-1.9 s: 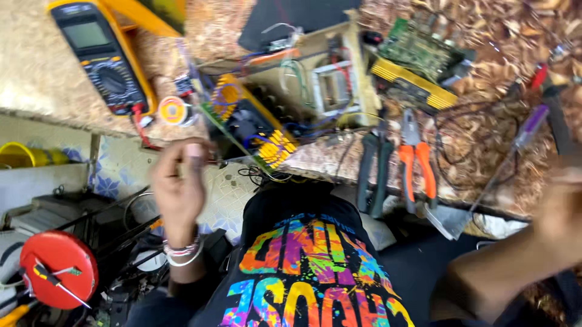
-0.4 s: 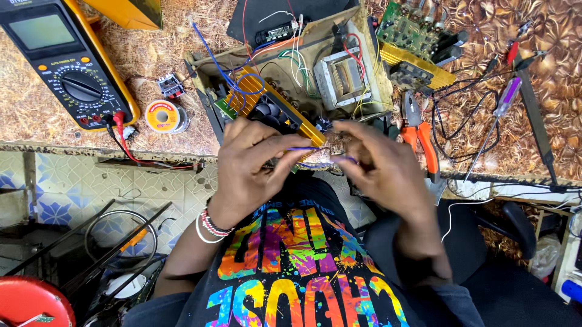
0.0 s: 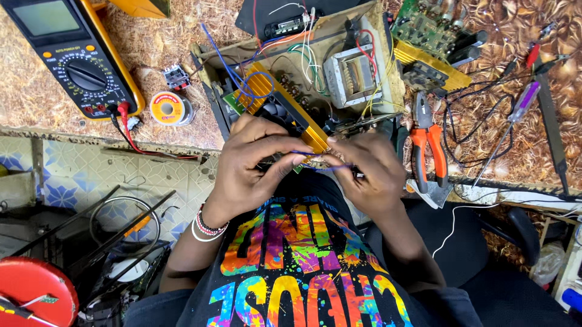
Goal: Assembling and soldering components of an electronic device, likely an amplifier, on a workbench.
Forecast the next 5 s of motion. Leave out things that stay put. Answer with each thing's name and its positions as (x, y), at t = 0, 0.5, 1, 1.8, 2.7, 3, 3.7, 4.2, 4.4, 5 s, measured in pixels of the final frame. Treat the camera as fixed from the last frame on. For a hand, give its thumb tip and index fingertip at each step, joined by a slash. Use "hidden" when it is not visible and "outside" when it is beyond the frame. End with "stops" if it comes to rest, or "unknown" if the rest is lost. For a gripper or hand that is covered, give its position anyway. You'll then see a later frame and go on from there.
green amplifier circuit board with gold heatsink, fan and attached wires: (277, 109) (277, 109) (277, 109) (277, 109) (277, 109) (277, 109) (322, 81) (285, 174) (292, 175) (302, 173)
left hand: (301, 158)/(309, 148) (276, 152)/(275, 134) (296, 152)/(288, 141) (308, 168)/(310, 159) (303, 192)/(307, 180) (310, 238)/(303, 219) (241, 281)/(257, 237) (184, 114)/(248, 106) (243, 105)/(278, 79) (299, 113)/(328, 102)
right hand: (327, 156)/(334, 140) (312, 174)/(328, 151) (311, 168)/(322, 162) (332, 152)/(341, 138) (456, 226)/(439, 206) (448, 134)/(432, 136) (365, 73)/(352, 70) (326, 217)/(316, 184) (325, 226)/(316, 190) (324, 229)/(316, 199)

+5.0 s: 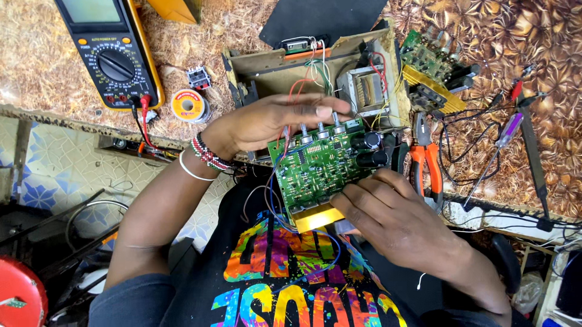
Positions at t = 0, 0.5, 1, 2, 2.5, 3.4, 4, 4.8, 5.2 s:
green amplifier circuit board with gold heatsink, fan and attached wires: (323, 173) (317, 154) (307, 140) (297, 133) (300, 133) (300, 135) (300, 132) (294, 129) (298, 119)
left hand: (326, 116)/(349, 111) (274, 147)/(273, 101) (285, 199)/(261, 130) (262, 191)/(244, 124) (262, 191)/(244, 124) (262, 192)/(247, 127) (268, 189)/(249, 124) (265, 185)/(252, 125) (224, 177)/(222, 170)
right hand: (339, 227)/(333, 198) (326, 213)/(322, 184) (306, 208)/(329, 171) (361, 177)/(362, 166) (355, 189)/(356, 170) (471, 169)/(482, 153) (326, 182)/(311, 160) (327, 178)/(315, 157) (331, 162)/(323, 129)

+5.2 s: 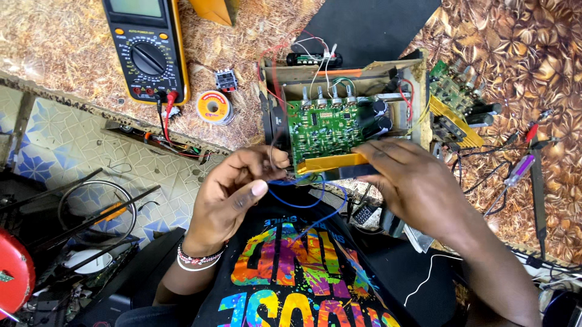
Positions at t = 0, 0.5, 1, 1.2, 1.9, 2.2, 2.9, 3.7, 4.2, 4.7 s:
green amplifier circuit board with gold heatsink, fan and attached wires: (332, 134) (326, 120) (325, 117) (325, 117) (331, 117) (333, 119) (333, 125) (336, 131) (330, 143) (331, 143)
left hand: (263, 186)/(261, 179) (249, 169)/(254, 145) (270, 156)/(275, 142) (277, 128)/(255, 85) (303, 66)/(298, 75) (306, 64)/(303, 67) (292, 15)/(272, 27) (312, 55)/(305, 1) (327, 84)/(327, 91) (353, 58)/(349, 47)
right hand: (361, 181)/(358, 149) (348, 153)/(345, 125) (340, 156)/(339, 133) (352, 162)/(345, 132) (357, 167)/(350, 139) (363, 164)/(351, 141) (366, 175)/(355, 147) (367, 176)/(355, 153) (366, 187)/(350, 166) (357, 190)/(352, 164)

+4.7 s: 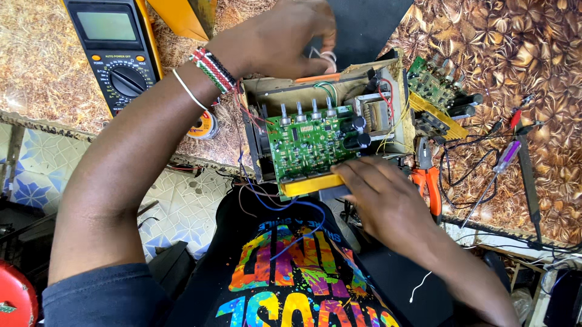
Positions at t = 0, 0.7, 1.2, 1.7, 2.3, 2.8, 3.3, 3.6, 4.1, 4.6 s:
green amplifier circuit board with gold heatsink, fan and attached wires: (314, 150) (312, 134) (306, 124) (306, 124) (316, 117) (311, 120) (313, 119) (323, 119) stops
left hand: (328, 65)/(323, 54) (333, 55)/(321, 46) (325, 54)/(317, 49) (319, 64)/(318, 56) (329, 172)/(317, 142) (330, 165)/(308, 146) (326, 164)/(307, 144) (323, 111)/(309, 116) (356, 85)/(347, 78) (351, 85)/(354, 88)
right hand: (344, 194)/(336, 169) (341, 172)/(336, 141) (327, 160)/(322, 132) (326, 163)/(319, 140) (375, 93)/(377, 103) (349, 86)/(329, 83) (362, 90)/(364, 98) (360, 86)/(354, 79) (416, 138)/(414, 115) (413, 135)/(413, 120)

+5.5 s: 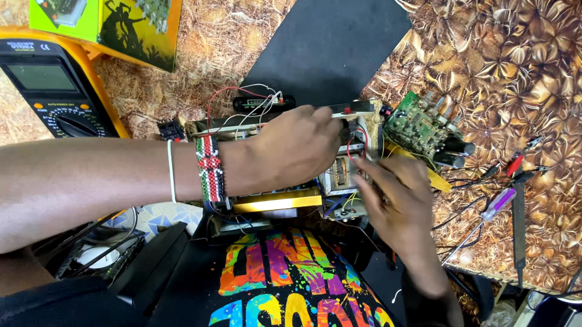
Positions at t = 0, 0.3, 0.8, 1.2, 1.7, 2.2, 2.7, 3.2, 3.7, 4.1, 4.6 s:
green amplifier circuit board with gold heatsink, fan and attached wires: (276, 189) (271, 184) (280, 175) (285, 174) (286, 171) (290, 172) (283, 173) (284, 187) (264, 194) (256, 197) (262, 192)
left hand: (316, 151)/(319, 143) (310, 149)/(305, 146) (302, 181)/(293, 144) (305, 179)/(301, 141) (296, 181)/(286, 145) (295, 183)/(290, 136) (296, 185)/(281, 150) (296, 185)/(296, 137) (288, 195)/(283, 155) stops
right hand: (358, 175)/(357, 158) (316, 157)/(318, 153) (320, 150)/(321, 149) (322, 146)/(326, 144) (317, 154)/(308, 139) (330, 171)/(313, 150) (316, 162)/(322, 148) (323, 151)/(320, 158) (314, 154)/(311, 154) (317, 157)/(318, 163) (314, 153)/(310, 129)

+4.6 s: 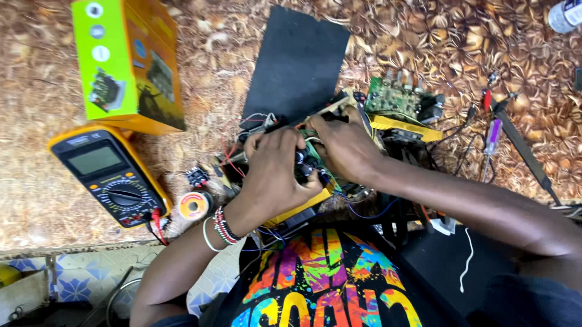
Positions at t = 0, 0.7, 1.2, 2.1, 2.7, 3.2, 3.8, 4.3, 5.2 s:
green amplifier circuit board with gold heatsink, fan and attached wires: (296, 177) (302, 174) (298, 176) (286, 179) (280, 172) stops
open amplifier casing with transformer: (305, 165) (305, 165) (305, 165) (297, 166) (298, 164) (302, 166) (298, 167) (292, 163) (292, 163)
left hand: (312, 180)/(302, 149) (317, 174)/(307, 136) (320, 172)/(310, 147) (249, 221)/(237, 197) (243, 213)/(247, 205) (259, 172)/(232, 142) (275, 131)/(239, 162) (266, 224)/(250, 206) (259, 228)/(271, 218)
right hand: (322, 148)/(312, 130) (329, 137)/(317, 131) (319, 140)/(316, 137) (318, 208)/(297, 193) (305, 201)/(292, 188) (303, 207)/(284, 186) (310, 203)/(294, 185) (375, 168)/(377, 165) (345, 222)/(350, 191)

